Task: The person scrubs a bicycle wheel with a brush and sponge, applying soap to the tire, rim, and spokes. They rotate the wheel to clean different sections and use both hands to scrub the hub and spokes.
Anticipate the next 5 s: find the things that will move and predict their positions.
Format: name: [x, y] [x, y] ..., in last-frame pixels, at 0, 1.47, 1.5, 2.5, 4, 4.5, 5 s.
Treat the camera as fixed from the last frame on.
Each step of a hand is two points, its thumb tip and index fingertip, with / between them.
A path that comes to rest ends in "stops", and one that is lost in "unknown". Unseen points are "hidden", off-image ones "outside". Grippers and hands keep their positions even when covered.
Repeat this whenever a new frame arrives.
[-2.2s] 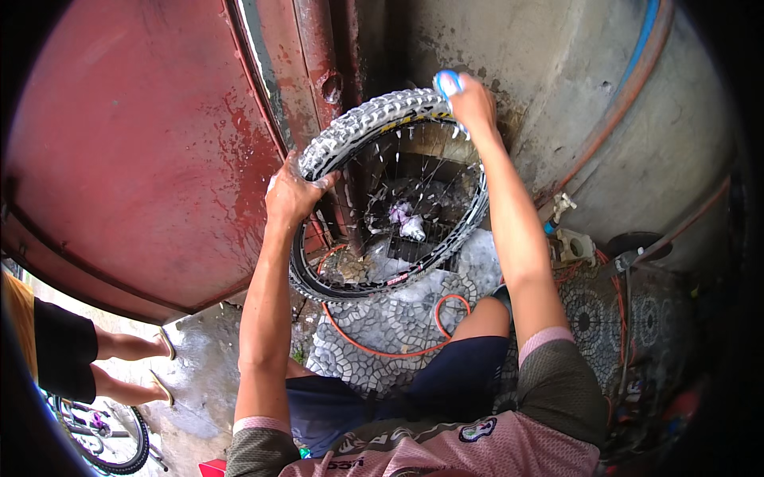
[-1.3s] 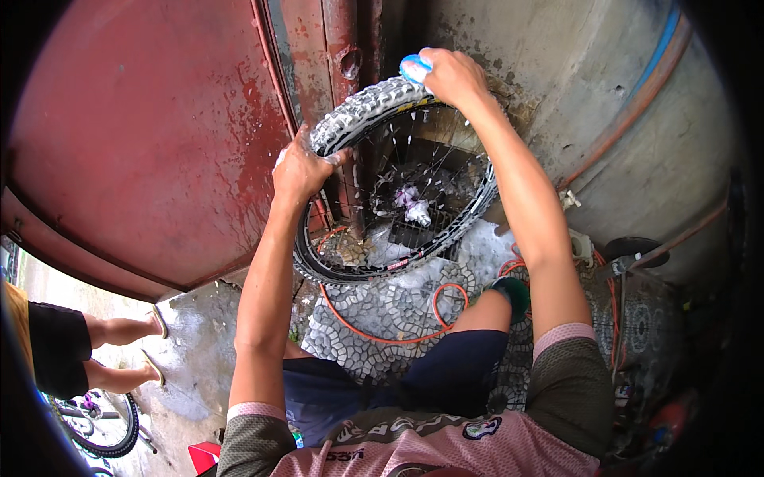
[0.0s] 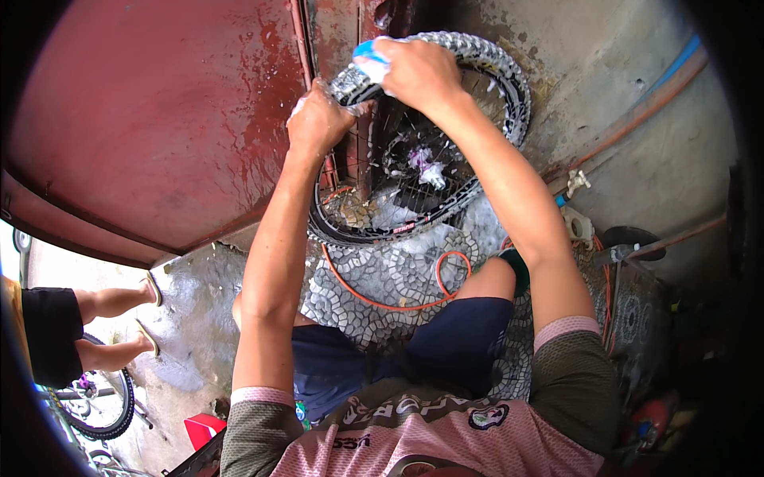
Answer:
blue scrub brush: [371, 58] [484, 46] [507, 51] [395, 34] [436, 24] [469, 47] [489, 34]
right hand: [393, 54]/[396, 43] [470, 39]/[477, 48] [480, 39]/[487, 50] [397, 44]/[408, 44] [431, 32]/[443, 35] [468, 33]/[474, 42] [493, 30]/[497, 39]

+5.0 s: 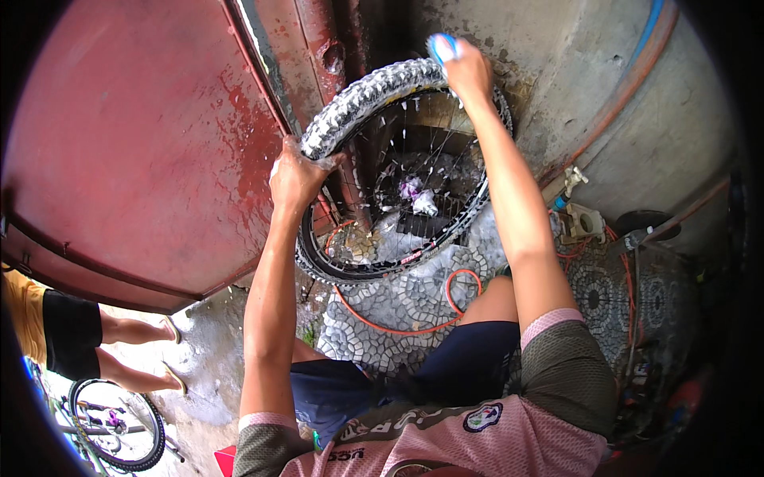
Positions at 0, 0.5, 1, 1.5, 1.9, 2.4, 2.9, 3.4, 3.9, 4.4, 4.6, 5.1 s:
soapy bicycle wheel with purple hub: [403, 175] [435, 204] [469, 246] [606, 252] [555, 217] [439, 174] [440, 155] [422, 161] [422, 158] [409, 160] stops
blue scrub brush: [443, 50] [562, 271] [596, 340] [606, 342] [613, 343] [505, 279] [471, 242] [414, 184] [446, 208] [434, 205] [418, 220] [407, 235]
left hand: [340, 157]/[297, 147] [381, 201]/[413, 164] [481, 212]/[509, 231] [610, 72]/[643, 33] [596, 34]/outside [462, 100]/[445, 56] [442, 90]/[414, 51] [417, 89]/[401, 42] [414, 88]/[380, 52] [412, 88]/[378, 52] [420, 84]/[377, 55] [420, 82]/[376, 55]
right hand: [444, 45]/[452, 53] [564, 245]/[561, 255] [611, 327]/[602, 327] [619, 380]/[617, 374] [621, 322]/[618, 320] [505, 286]/[509, 281] [498, 294]/[498, 285] [424, 208]/[425, 179] [442, 196]/[438, 193] [444, 197]/[438, 197] [436, 206]/[429, 204] [418, 218]/[413, 221]

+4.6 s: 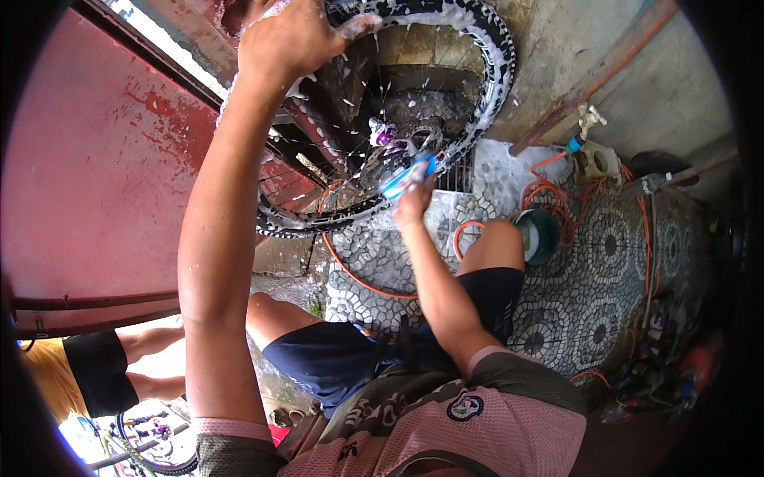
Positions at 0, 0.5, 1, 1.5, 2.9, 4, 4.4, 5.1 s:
soapy bicycle wheel with purple hub: [382, 117] [378, 117] [377, 121] [380, 119] [380, 122] [370, 128] [357, 130] [350, 141]
blue scrub brush: [408, 176] [399, 194] [379, 187] [379, 190] [371, 183] [561, 185] hidden hidden
left hand: [372, 20]/outside [372, 18]/outside [373, 17]/outside [366, 19]/[301, 1] [366, 22]/outside [340, 22]/outside [294, 22]/outside [266, 39]/[234, 13]
right hand: [428, 159]/[420, 156] [409, 175]/[405, 176] [379, 174]/[391, 170] [374, 184]/[382, 180] [376, 192]/[371, 178] [559, 173]/[560, 165] [504, 246]/[503, 242] [516, 234]/[517, 234]

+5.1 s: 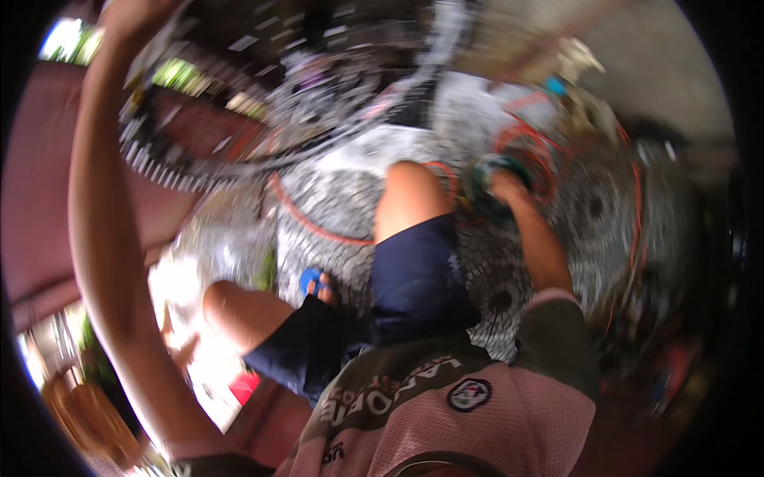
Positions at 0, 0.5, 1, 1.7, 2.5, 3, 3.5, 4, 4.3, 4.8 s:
soapy bicycle wheel with purple hub: [298, 69] [329, 73] [329, 73] [329, 73] [329, 49] [308, 31] [291, 22] [278, 24] [268, 32] [294, 35]
yellow sponge: hidden hidden [319, 361] [128, 255] hidden hidden hidden [523, 130] [362, 29] [340, 53]
left hand: outside [244, 313]/[246, 312] [301, 363]/[302, 367] [144, 271]/[114, 257] outside outside outside outside outside [321, 83]/[304, 55]
right hand: [491, 188]/[493, 188] [506, 183]/[499, 172] [522, 167]/[520, 164] [481, 176]/[489, 169] [485, 181]/[490, 176] [483, 190]/[488, 189] [489, 186]/[493, 186] [533, 130]/[533, 125] [391, 22]/[376, 11] [352, 39]/[349, 36]

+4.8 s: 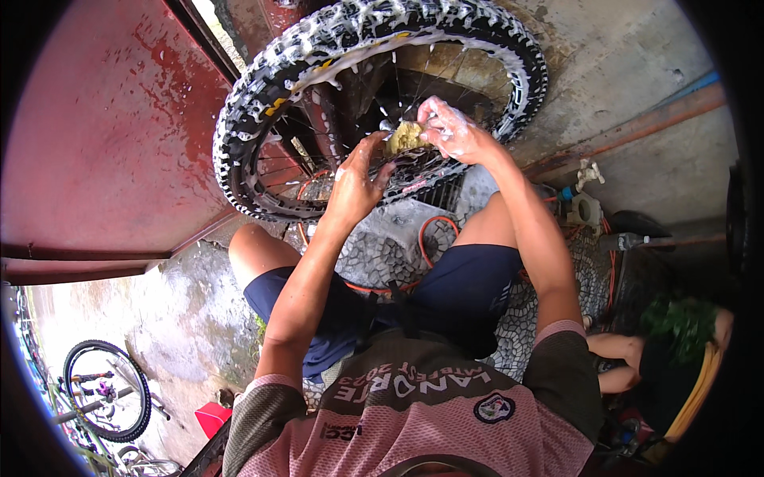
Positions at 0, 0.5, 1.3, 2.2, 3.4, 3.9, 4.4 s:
soapy bicycle wheel with purple hub: [380, 113] [379, 112] [381, 113] [388, 118] [378, 118] [398, 113] [400, 112]
yellow sponge: [407, 137] [409, 140] hidden [425, 145] [428, 152] [424, 154] [424, 146]
left hand: [394, 165]/[385, 135] [396, 167]/[393, 148] [402, 172]/[389, 156] [369, 105]/[347, 70] [335, 78]/[279, 36] [333, 76]/[271, 39] [330, 77]/[270, 41]
right hand: [421, 128]/[418, 124] [437, 141]/[435, 133] [423, 170]/[425, 155] [416, 185]/[408, 157] [430, 185]/[430, 171] [421, 185]/[425, 166] [434, 185]/[434, 151]

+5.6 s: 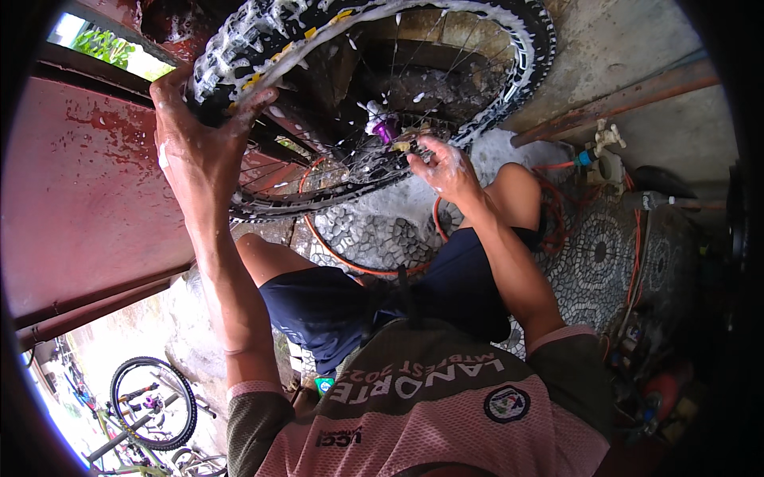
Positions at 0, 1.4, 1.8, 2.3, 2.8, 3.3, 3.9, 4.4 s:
soapy bicycle wheel with purple hub: [376, 105] [375, 101] [370, 102] [364, 107] [359, 109] [360, 111] [364, 109] [364, 96]
yellow sponge: [408, 142] [409, 140] [411, 136] [410, 136] [408, 135] [408, 134] [404, 128] [394, 132]
left hand: [266, 90]/[189, 75] [274, 83]/[193, 67] [273, 84]/[197, 66] [274, 82]/[198, 65] [275, 80]/[196, 65] [275, 81]/[196, 65] [277, 78]/[198, 61] [234, 193]/[195, 178]
right hand: [410, 160]/[418, 146] [420, 163]/[414, 148] [426, 159]/[427, 137] [418, 164]/[433, 130] [427, 149]/[427, 135] [425, 147]/[415, 133] [414, 155]/[413, 134] [412, 165]/[409, 142]

